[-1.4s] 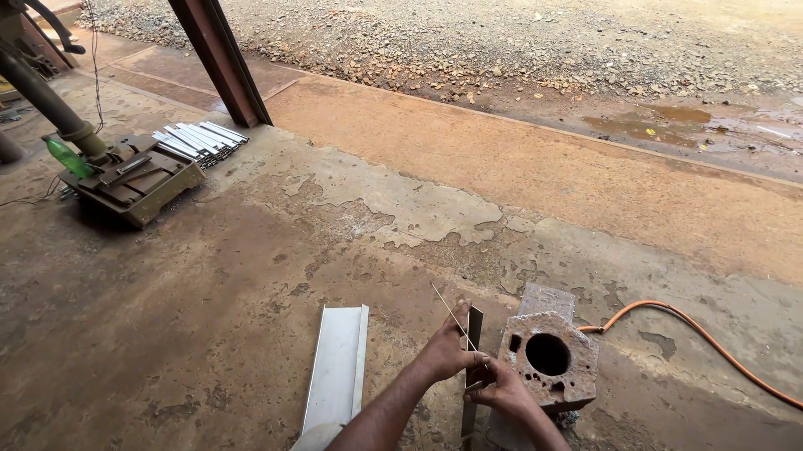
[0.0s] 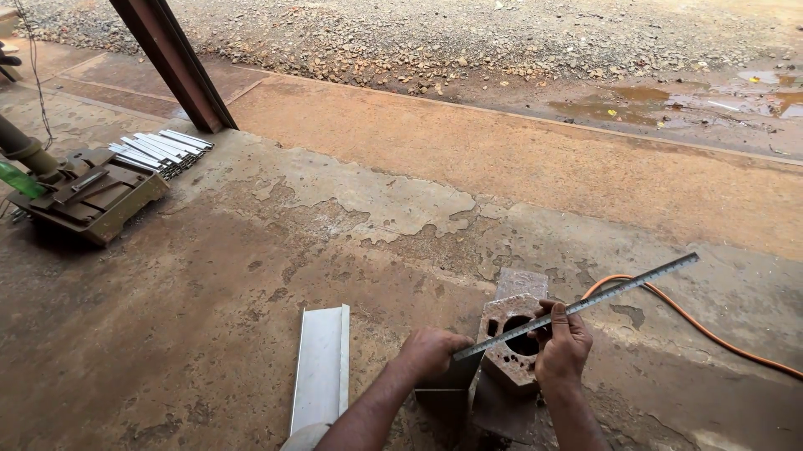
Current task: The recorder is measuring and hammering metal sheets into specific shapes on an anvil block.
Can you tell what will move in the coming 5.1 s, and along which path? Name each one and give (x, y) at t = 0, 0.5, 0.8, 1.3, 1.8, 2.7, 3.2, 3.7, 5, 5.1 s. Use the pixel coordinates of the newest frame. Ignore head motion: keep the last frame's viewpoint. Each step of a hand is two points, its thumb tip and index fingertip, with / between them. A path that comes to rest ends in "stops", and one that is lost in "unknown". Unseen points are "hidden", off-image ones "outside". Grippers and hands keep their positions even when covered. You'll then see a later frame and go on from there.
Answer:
long steel ruler: (576, 307) (597, 308) (567, 310) (495, 320) (470, 322) (455, 321) (461, 318) (463, 319) (462, 312) (464, 305)
bent sheet metal channel: (448, 388) (446, 383) (446, 373) (441, 362) (438, 359) (438, 353) (436, 348) stops
left hand: (448, 348)/(473, 342) (448, 345)/(469, 339) (434, 339)/(433, 329) (411, 314)/(411, 314) (385, 317)/(384, 315) (390, 318)/(387, 315) (393, 315)/(391, 312) (398, 323)/(399, 314) (409, 339)/(396, 322) (406, 343)/(398, 328)
right hand: (559, 306)/(544, 304) (578, 307)/(566, 307) (554, 310)/(557, 308) (491, 318)/(495, 317) (494, 323)/(499, 322) (494, 322)/(496, 323) (499, 320)/(501, 320) (499, 319)/(501, 317) (497, 313)/(500, 311) (508, 309)/(509, 307)

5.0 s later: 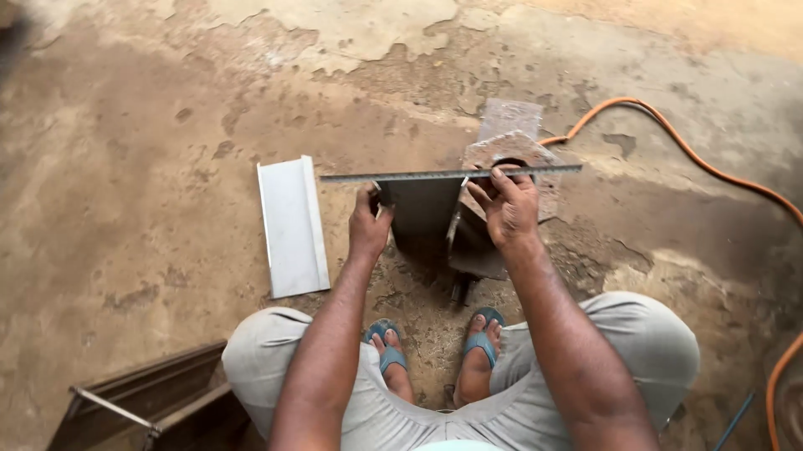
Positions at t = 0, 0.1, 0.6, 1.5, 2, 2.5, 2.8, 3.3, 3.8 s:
long steel ruler: (452, 174) (454, 166) (672, 71) (573, 99) (555, 123) (554, 122) (549, 123) stops
bent sheet metal channel: (422, 214) (421, 210) (454, 223) (515, 195) (517, 210) stops
left hand: (392, 206)/(376, 189) (390, 210)/(379, 194) (415, 183)/(405, 171) (485, 137)/(473, 130) (472, 116)/(469, 118) (473, 122)/(463, 121) stops
right hand: (493, 171)/(496, 169) (507, 166)/(508, 163) (796, 98)/(773, 101) (610, 102)/(605, 101) (591, 121)/(590, 124) (585, 120)/(587, 126) stops

